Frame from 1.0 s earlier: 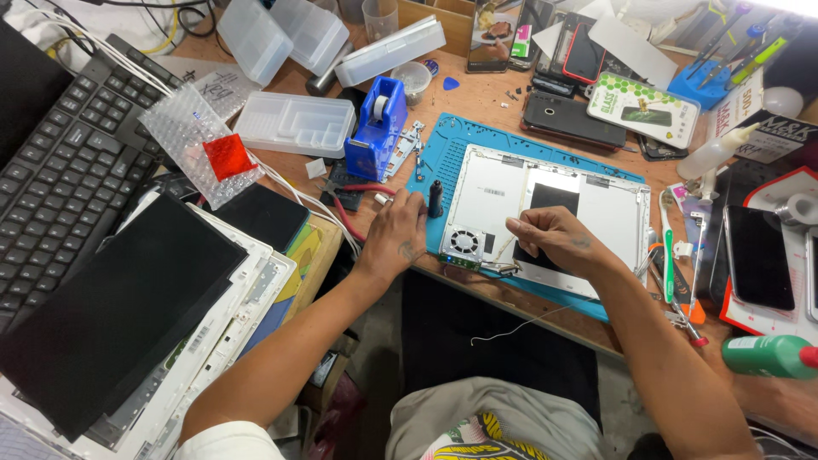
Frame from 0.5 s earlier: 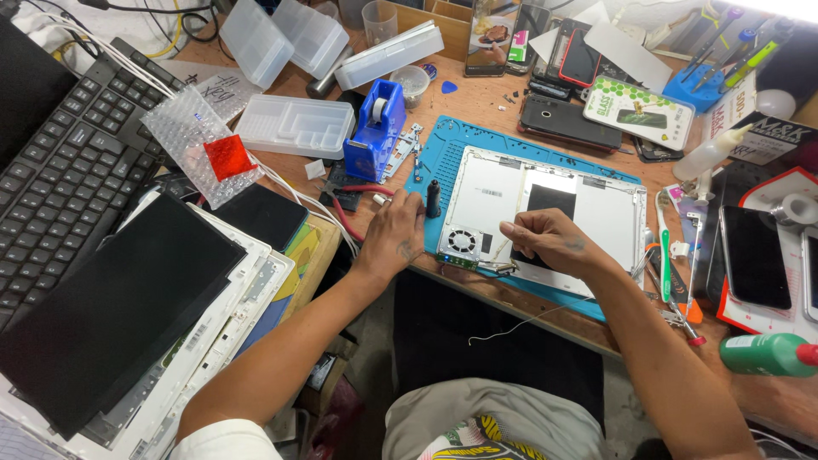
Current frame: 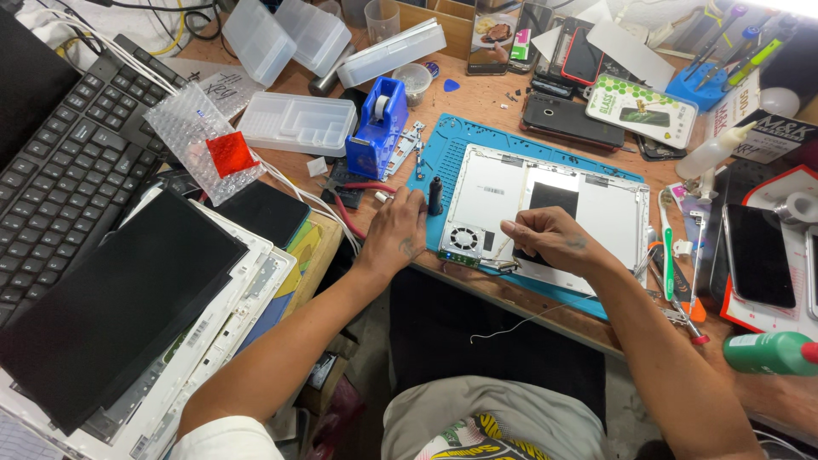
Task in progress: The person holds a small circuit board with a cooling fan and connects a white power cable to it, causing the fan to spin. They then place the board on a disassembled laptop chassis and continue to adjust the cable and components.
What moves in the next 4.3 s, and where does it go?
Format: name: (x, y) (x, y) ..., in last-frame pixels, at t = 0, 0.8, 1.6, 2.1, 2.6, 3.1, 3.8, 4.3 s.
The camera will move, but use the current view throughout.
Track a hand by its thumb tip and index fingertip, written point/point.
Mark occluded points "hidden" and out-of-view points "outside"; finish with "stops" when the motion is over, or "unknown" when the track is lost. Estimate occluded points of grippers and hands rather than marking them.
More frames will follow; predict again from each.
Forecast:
right hand: (501, 222)/(524, 250) (499, 220)/(522, 249) (500, 221)/(522, 250) (502, 221)/(512, 234) (472, 260)/(478, 211) (477, 256)/(486, 209) (497, 216)/(501, 211) (494, 220)/(499, 213)

